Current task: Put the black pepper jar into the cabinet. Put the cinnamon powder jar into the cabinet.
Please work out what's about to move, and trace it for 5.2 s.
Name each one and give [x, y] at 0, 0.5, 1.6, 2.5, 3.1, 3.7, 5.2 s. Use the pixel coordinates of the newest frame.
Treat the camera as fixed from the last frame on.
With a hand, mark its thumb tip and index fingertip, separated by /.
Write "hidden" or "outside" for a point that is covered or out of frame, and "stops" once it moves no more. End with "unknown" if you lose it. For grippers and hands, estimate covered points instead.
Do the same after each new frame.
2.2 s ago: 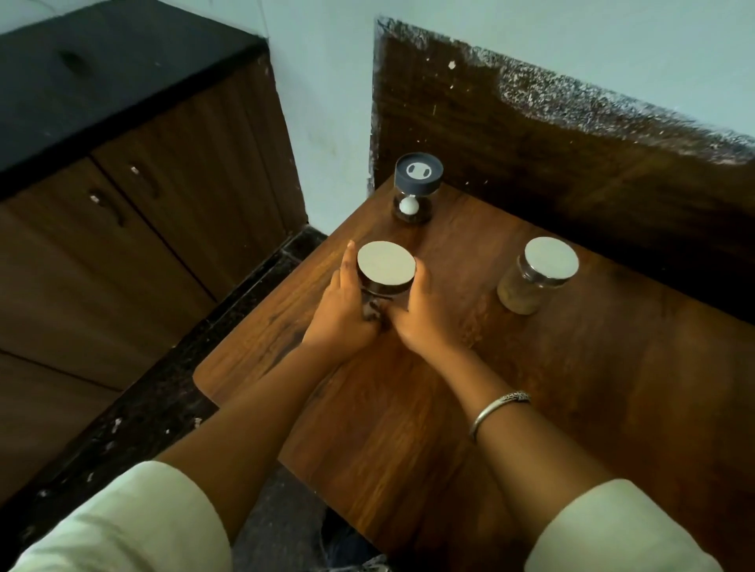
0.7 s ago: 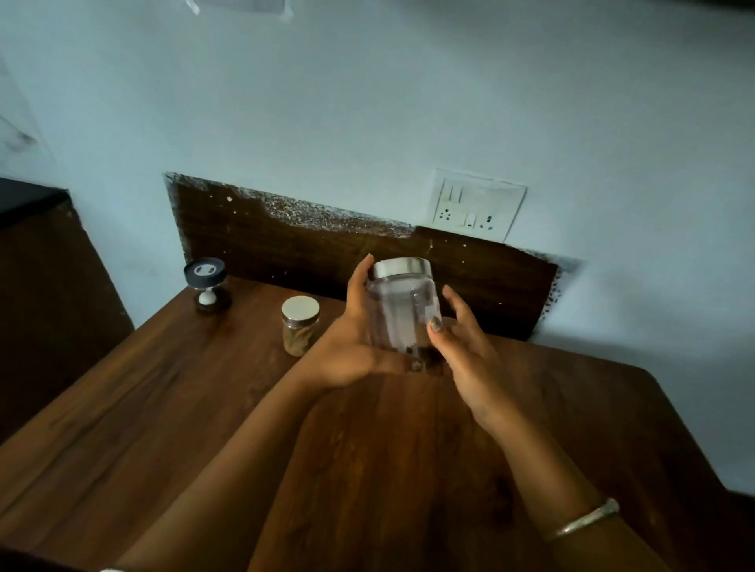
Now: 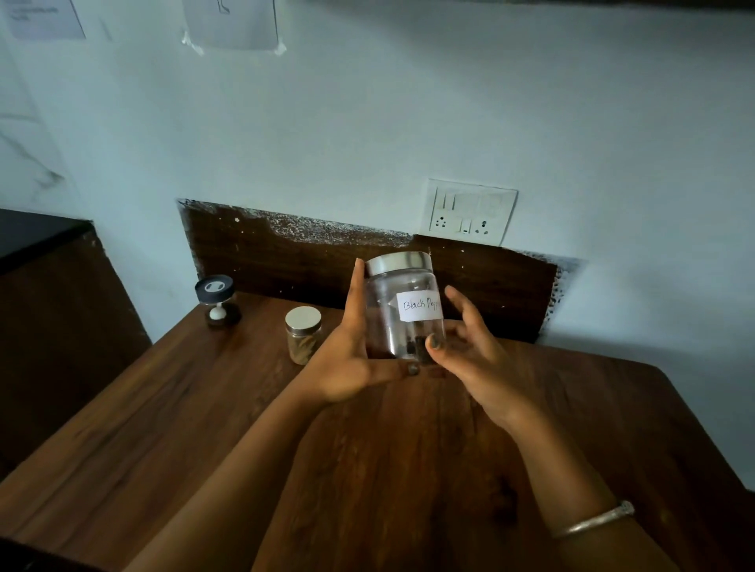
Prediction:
steel-lidded black pepper jar: [406, 308] [420, 310] [475, 257] outside outside outside hidden
left hand: [409, 371]/[355, 262] [413, 369]/[377, 261] [447, 314]/[434, 198] outside outside [669, 4]/outside [289, 292]/[276, 245]
right hand: [418, 343]/[440, 287] [429, 359]/[455, 275] [473, 323]/[542, 222] outside outside outside [283, 297]/[284, 249]

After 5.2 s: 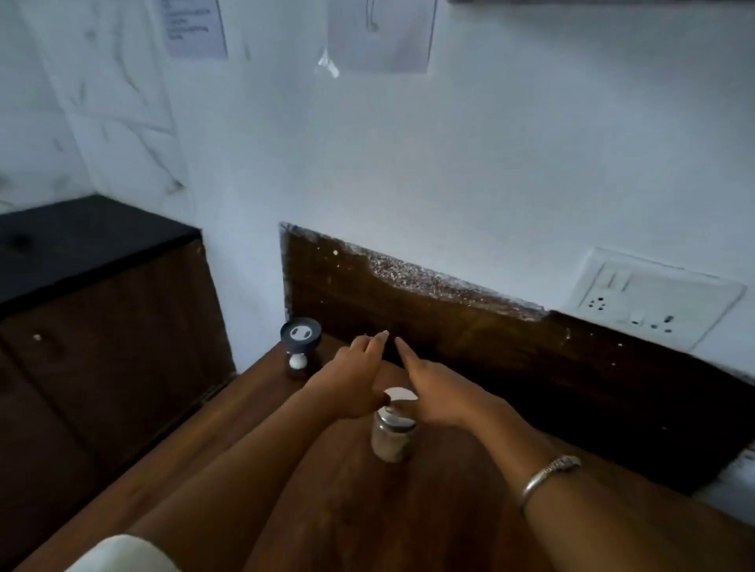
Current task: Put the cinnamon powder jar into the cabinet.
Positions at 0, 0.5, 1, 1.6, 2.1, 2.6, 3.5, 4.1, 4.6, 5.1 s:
small steel-lidded cinnamon jar: [394, 427] [391, 420] [408, 430] [521, 467] outside outside outside outside outside hidden
left hand: [393, 396]/[386, 324] [388, 452]/[379, 388] [405, 456]/[391, 383] [552, 531]/[484, 393] outside/[659, 453] outside/[684, 458] outside/[730, 499] outside outside outside
right hand: [385, 404]/[395, 332] [379, 441]/[406, 384] [403, 440]/[431, 403] [529, 468]/[549, 437] outside/[717, 532] outside outside outside outside unknown

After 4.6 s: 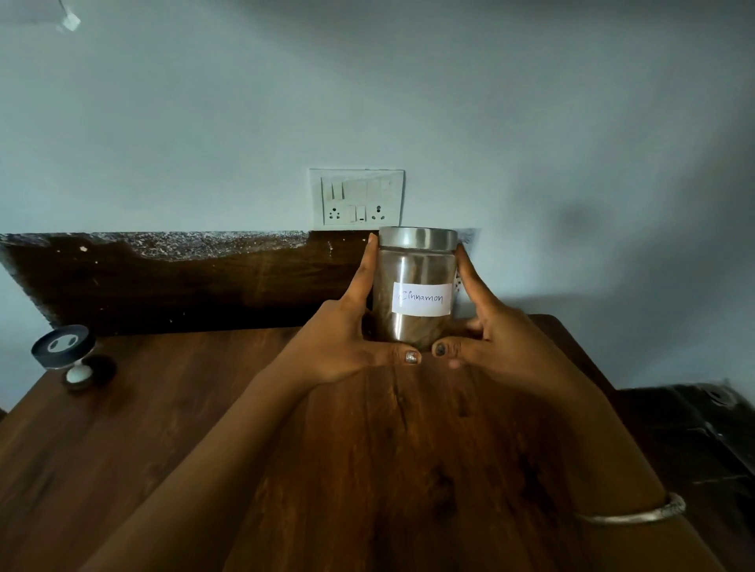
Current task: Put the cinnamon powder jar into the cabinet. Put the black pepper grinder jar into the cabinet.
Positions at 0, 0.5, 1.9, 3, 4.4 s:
small steel-lidded cinnamon jar: [415, 289] [532, 132] outside outside hidden
left hand: [421, 353]/[371, 226] [519, 205]/[482, 71] outside outside [99, 383]/[65, 347]
right hand: [427, 342]/[465, 238] [523, 204]/[608, 75] outside outside [90, 393]/[95, 340]

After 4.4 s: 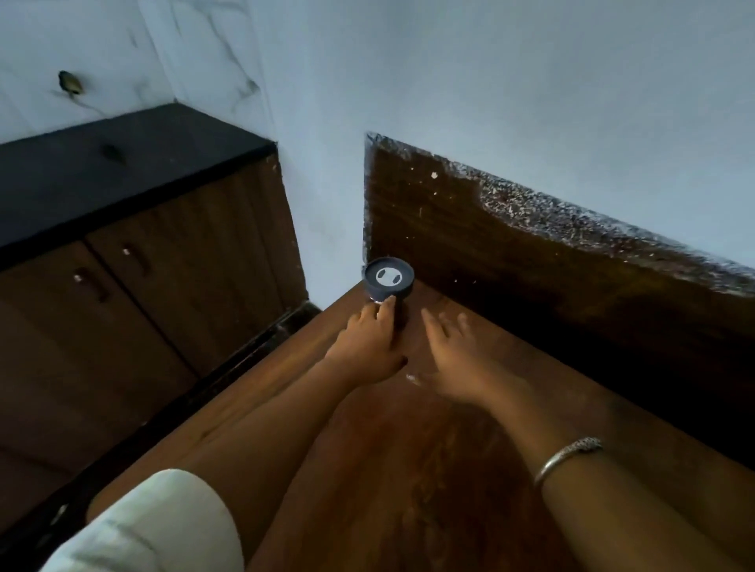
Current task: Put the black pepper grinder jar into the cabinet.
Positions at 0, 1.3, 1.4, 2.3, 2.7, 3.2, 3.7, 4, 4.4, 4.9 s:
grey-lidded black pepper jar with spoon: [388, 291] [465, 304] [498, 313] hidden hidden hidden hidden hidden hidden hidden
left hand: [408, 358]/[396, 295] [469, 342]/[423, 257] [504, 358]/[451, 259] unknown
right hand: [401, 371]/[424, 305] [464, 339]/[503, 285] [494, 347]/[541, 287] unknown

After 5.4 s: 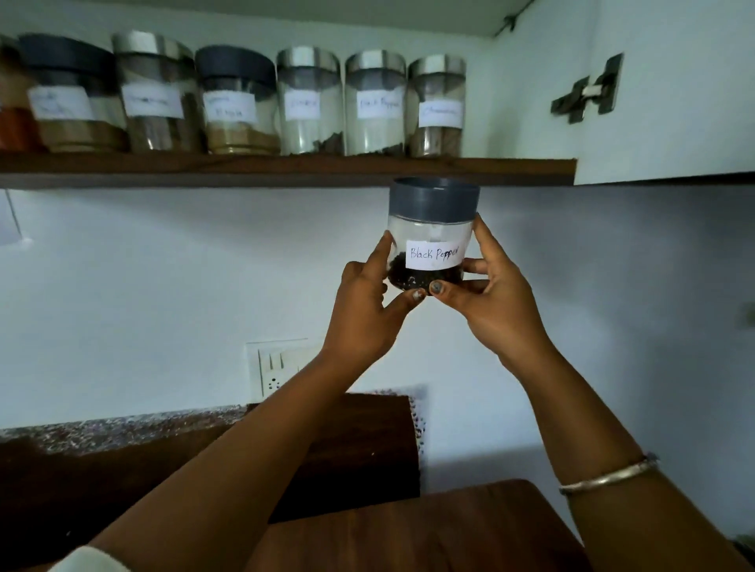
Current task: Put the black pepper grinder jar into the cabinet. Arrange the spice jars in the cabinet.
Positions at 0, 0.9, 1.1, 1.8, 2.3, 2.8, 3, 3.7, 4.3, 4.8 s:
grey-lidded black pepper jar with spoon: [429, 236] [497, 109] [494, 112] [489, 119] [489, 119] [489, 119] hidden hidden hidden hidden
steel-lidded red chilli powder jar: [12, 100] [12, 100] [12, 100] [12, 100] [12, 100] [12, 100] [12, 100] outside [41, 103] [58, 122]
left hand: [422, 285]/[395, 223] [511, 156]/[491, 123] [514, 170]/[483, 121] [496, 245]/[484, 154] [399, 251]/[396, 167] [96, 245]/[56, 124] outside outside outside outside
right hand: [429, 279]/[472, 210] [517, 135]/[535, 112] [509, 141]/[527, 117] [474, 198]/[513, 139] [379, 244]/[405, 162] [60, 230]/[91, 131] outside outside outside outside

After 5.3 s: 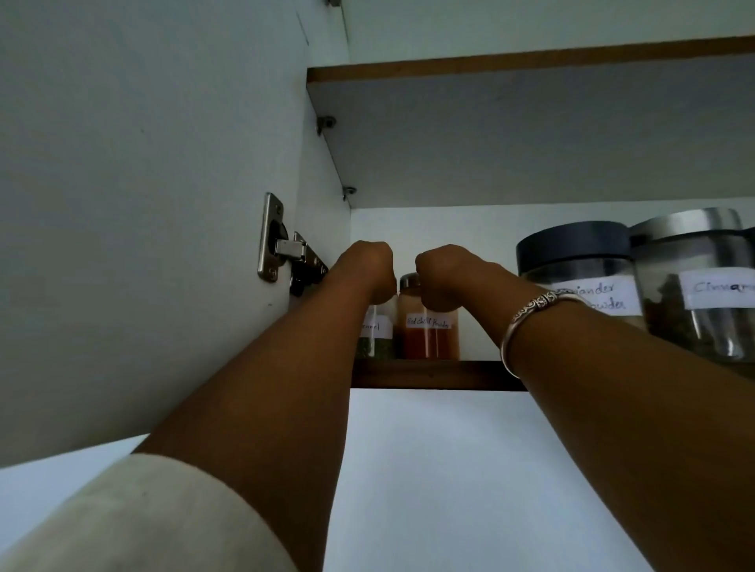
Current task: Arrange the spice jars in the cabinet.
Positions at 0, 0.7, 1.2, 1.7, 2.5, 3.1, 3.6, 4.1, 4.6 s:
steel-lidded red chilli powder jar: [427, 318] [421, 314] [420, 318] [421, 321] [423, 341] [423, 341] [423, 341] [423, 341] hidden
grey-lidded coriander powder jar: [580, 283] [580, 283] [580, 283] [580, 283] [580, 283] [572, 298] [534, 311] [498, 323] [487, 322]
large steel-lidded cinnamon jar: [701, 283] [701, 283] [701, 283] [701, 283] [701, 283] [691, 290] [631, 306] [574, 319] [553, 322]
left hand: [385, 282]/[377, 288] [385, 292]/[378, 287] [375, 296]/[372, 289] [383, 301]/[380, 292] [468, 270]/[460, 237] [584, 241]/[598, 218] [538, 262]/[558, 239] [509, 284]/[500, 282] [488, 287]/[482, 288]
right hand: [427, 293]/[429, 288] [431, 316]/[422, 300] [431, 317]/[420, 286] [419, 321]/[418, 308] [461, 271]/[455, 249] [682, 226]/[663, 214] [626, 248]/[609, 238] [564, 281]/[585, 275] [547, 287]/[559, 289]

